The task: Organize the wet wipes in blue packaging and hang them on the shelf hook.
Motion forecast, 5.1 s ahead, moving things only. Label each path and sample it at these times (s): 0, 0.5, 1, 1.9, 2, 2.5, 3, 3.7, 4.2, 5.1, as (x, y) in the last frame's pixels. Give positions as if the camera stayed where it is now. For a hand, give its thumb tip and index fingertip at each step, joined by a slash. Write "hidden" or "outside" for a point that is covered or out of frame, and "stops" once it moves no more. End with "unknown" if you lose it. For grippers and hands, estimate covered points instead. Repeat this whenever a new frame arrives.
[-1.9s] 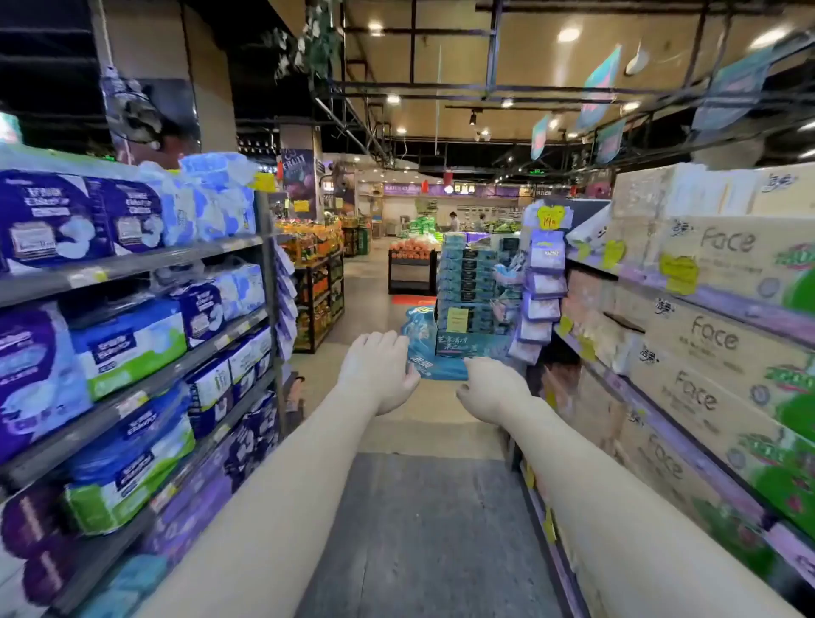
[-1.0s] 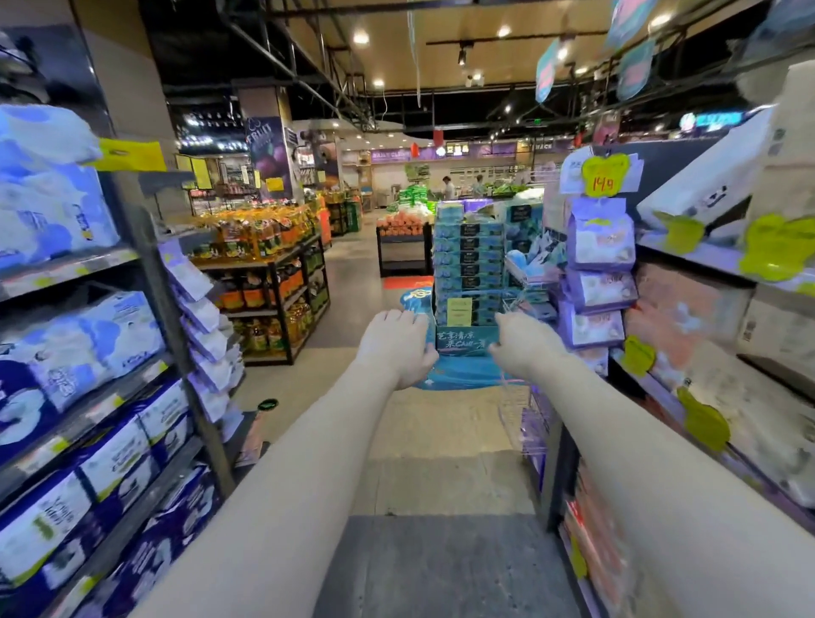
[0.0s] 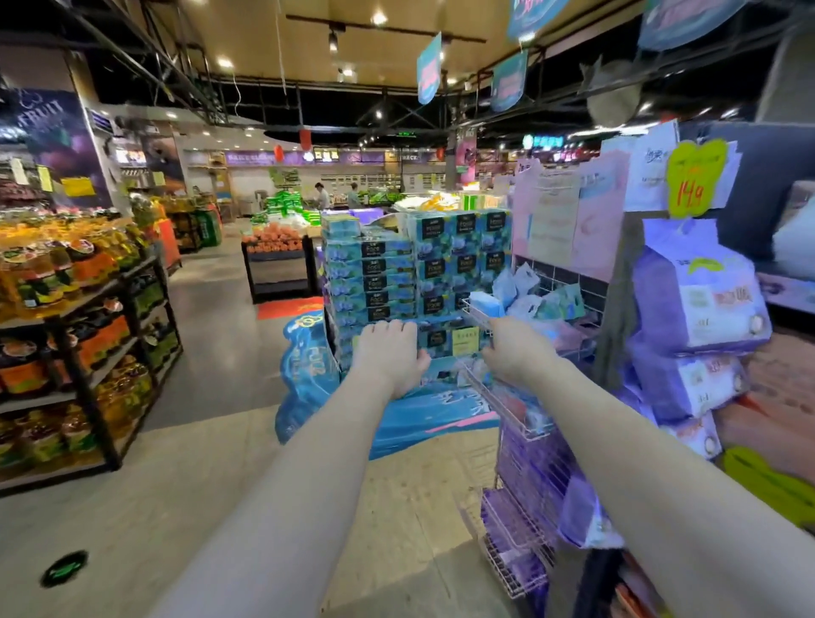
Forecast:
thick blue EDI wipes pack: hidden hidden hidden (493, 308) (493, 308) (490, 305) (499, 291) (525, 299) (527, 308) (515, 311)
pink and blue 99.9 wipes pack: hidden hidden hidden hidden hidden (537, 328) (541, 328) (552, 330) (544, 327) (530, 300)
left hand: (424, 347)/(406, 337) (424, 289)/(416, 287) (453, 284)/(453, 278) (485, 310)/(506, 298) (486, 312)/(507, 301) (490, 308)/(510, 297) (505, 282)/(514, 275) (531, 281)/(533, 283) (531, 287)/(534, 292) (524, 275)/(537, 307)
right hand: (491, 344)/(494, 339) (472, 292)/(484, 291) (487, 299)/(501, 292) (531, 311)/(552, 305) (531, 310)/(554, 302) (516, 330)/(559, 339) (526, 327)/(562, 336) (545, 330)/(566, 334) (540, 333)/(555, 332) (522, 312)/(533, 298)

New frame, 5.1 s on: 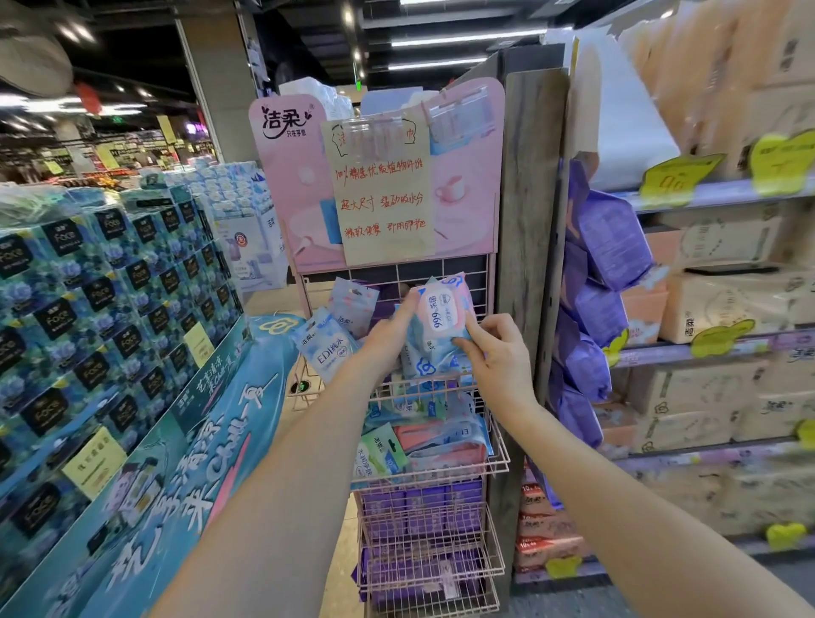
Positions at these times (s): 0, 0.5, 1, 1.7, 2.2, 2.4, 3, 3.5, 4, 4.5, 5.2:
thick blue EDI wipes pack: (418, 347) hidden hidden hidden hidden hidden hidden hidden hidden hidden (446, 312)
pink and blue 99.9 wipes pack: (444, 319) (430, 329) (429, 333) (429, 337) (425, 335) (422, 336) (420, 336) (419, 334) (417, 335) (425, 334) (464, 349)
flat blue EDI wipes pack: hidden hidden (477, 348) (475, 345) (475, 346) (472, 348) (465, 346) (462, 319) (465, 302) (466, 306) (498, 292)
left hand: (417, 290)/(413, 325) (446, 329)/(420, 334) (445, 338)/(428, 327) (438, 345)/(413, 326) (432, 341)/(413, 322) (430, 339)/(410, 322) (427, 339)/(409, 322) (426, 338)/(406, 320) (427, 341)/(410, 324) (444, 336)/(413, 320) (482, 360)/(446, 318)
right hand: (464, 339)/(466, 312) (462, 350)/(455, 326) (491, 349)/(482, 328) (469, 369)/(482, 343) (469, 366)/(478, 351) (474, 361)/(483, 356) (474, 351)/(478, 354) (488, 336)/(480, 333) (471, 325)/(479, 318) (470, 324)/(464, 295) (500, 317)/(500, 291)

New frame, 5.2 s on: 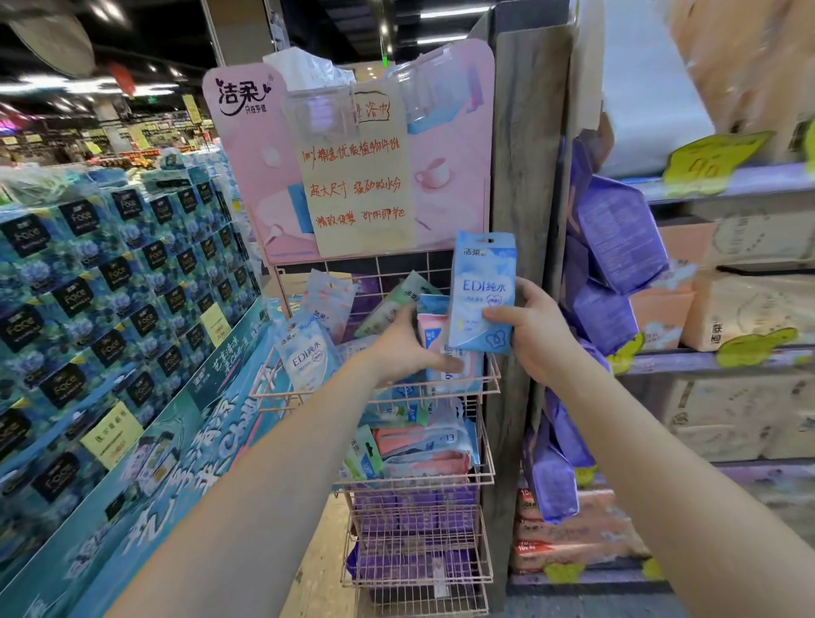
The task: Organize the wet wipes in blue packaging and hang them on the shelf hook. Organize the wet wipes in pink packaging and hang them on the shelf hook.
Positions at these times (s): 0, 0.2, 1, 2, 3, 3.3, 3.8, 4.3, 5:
thick blue EDI wipes pack: (433, 310) (431, 309) (451, 314) stops
flat blue EDI wipes pack: (483, 292) (480, 286) (341, 292) (287, 291) (256, 315) (246, 313) (230, 304) (233, 303) (273, 321)
flat blue EDI wipes pack: (308, 354) (308, 354) (308, 354) (266, 311) hidden hidden hidden hidden hidden
flat pink wipes pack: (327, 303) (327, 303) hidden hidden (338, 303) (319, 303) (313, 314) (343, 306) (356, 318)
left hand: (461, 367)/(429, 317) (462, 367)/(423, 307) (340, 299)/(334, 284) (282, 320)/(279, 306) (276, 328)/(275, 309) (267, 326)/(267, 309) (253, 318)/(253, 302) (258, 317)/(259, 302) (294, 333)/(286, 313)
right hand: (483, 320)/(487, 290) (480, 314)/(486, 281) (363, 312)/(370, 283) (316, 304)/(335, 284) (329, 316)/(357, 296) (312, 313)/(327, 296) (307, 315)/(317, 300) (344, 297)/(360, 296) (369, 307)/(359, 289)

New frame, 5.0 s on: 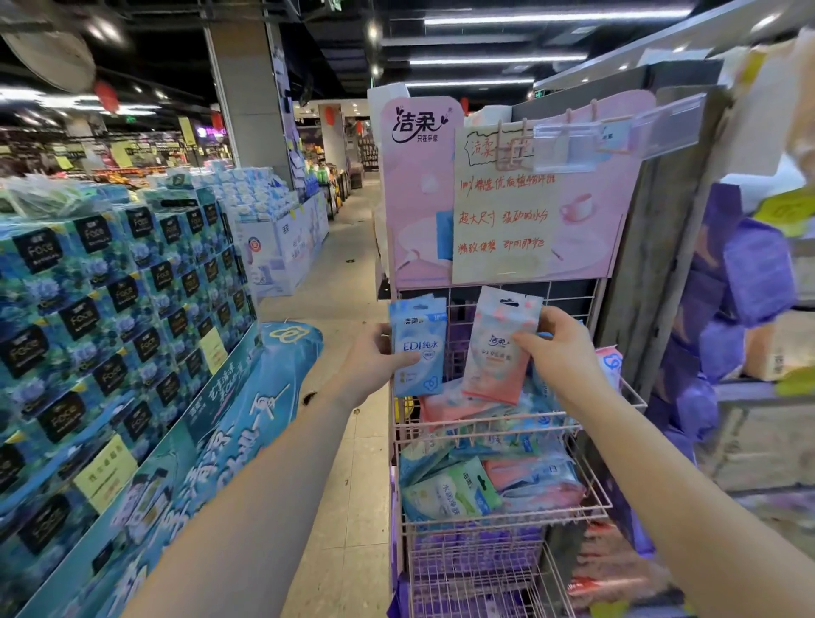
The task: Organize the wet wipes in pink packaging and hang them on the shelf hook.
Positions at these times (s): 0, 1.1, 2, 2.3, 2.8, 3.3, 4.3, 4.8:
flat blue EDI wipes pack: (418, 347) (417, 354) (428, 365) (419, 347) (419, 347) (419, 347) (419, 347) (430, 386)
flat pink wipes pack: (500, 345) (483, 361) (494, 357) (519, 339) (549, 333) (548, 326) (499, 340) (479, 357)
flat pink wipes pack: (458, 404) (458, 404) (458, 404) (458, 404) (455, 415) (463, 398) (452, 327) hidden
left hand: (417, 359)/(399, 338) (419, 356)/(395, 336) (418, 350)/(388, 325) (470, 380)/(471, 364) (496, 391)/(489, 362) (506, 392)/(482, 372) (447, 320)/(450, 322) (413, 340)/(401, 332)
right hand: (521, 334)/(514, 316) (494, 349)/(491, 334) (505, 343)/(502, 330) (529, 321)/(527, 302) (560, 318)/(559, 297) (563, 313)/(559, 292) (509, 322)/(504, 306) (489, 337)/(488, 325)

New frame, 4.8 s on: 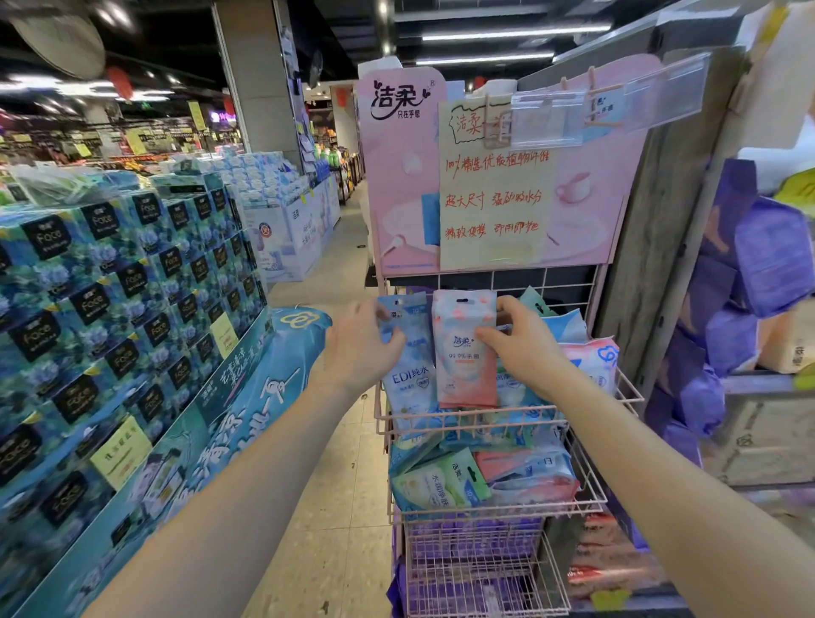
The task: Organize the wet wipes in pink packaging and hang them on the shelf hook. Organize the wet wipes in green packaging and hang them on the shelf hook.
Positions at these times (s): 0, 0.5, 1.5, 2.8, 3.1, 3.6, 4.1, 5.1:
flat blue EDI wipes pack: (411, 377) (409, 368) (409, 367) (392, 382) stops
flat pink wipes pack: (465, 348) (469, 346) (456, 350) (463, 377) stops
green wipes pack: (534, 303) (534, 303) (534, 303) (514, 322) (514, 326) (529, 280) (474, 272) (436, 321)
green wipes pack: hidden hidden hidden (517, 376) (517, 376) (517, 376) (517, 376) (497, 375)
left hand: (399, 329)/(387, 321) (406, 363)/(380, 334) (401, 351)/(385, 317) (500, 358)/(488, 343) (520, 369)/(514, 357) (510, 294)/(493, 279) (458, 279)/(446, 275) (428, 327)/(420, 320)
right hand: (477, 327)/(477, 313) (486, 325)/(483, 310) (465, 338)/(469, 309) (530, 312)/(538, 283) (530, 305)/(530, 303) (521, 249)/(518, 244) (522, 316)/(507, 308) (498, 397)/(516, 384)

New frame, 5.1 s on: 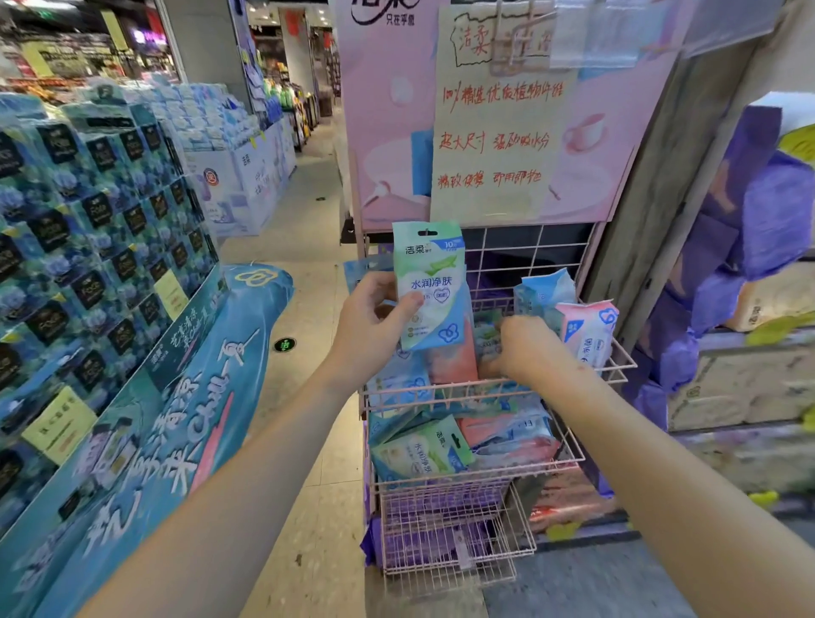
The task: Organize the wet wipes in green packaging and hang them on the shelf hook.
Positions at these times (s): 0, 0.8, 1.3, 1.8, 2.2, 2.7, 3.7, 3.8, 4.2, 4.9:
green wipes pack: (430, 285) (432, 286) (426, 282) (438, 266) (496, 295) (488, 292) (514, 198) (512, 206) (502, 236) (503, 279)
green wipes pack: (488, 342) (487, 342) (493, 347) (530, 257) (592, 214) (585, 212) (520, 263) (508, 267) (511, 297) (503, 339)
left hand: (418, 292)/(409, 284) (420, 292)/(410, 285) (411, 287)/(402, 284) (425, 278)/(411, 270) (485, 301)/(469, 284) (477, 296)/(462, 282) (449, 306)/(440, 283) (440, 295)/(431, 274) (435, 309)/(433, 276) (452, 310)/(442, 281)
right hand: (488, 365)/(506, 351) (478, 367)/(506, 352) (489, 341)/(501, 335) (531, 264)/(559, 240) (579, 237)/(608, 209) (575, 243)/(585, 208) (528, 266)/(522, 238) (516, 280)/(508, 250) (519, 298)/(513, 271) (514, 303)/(514, 257)

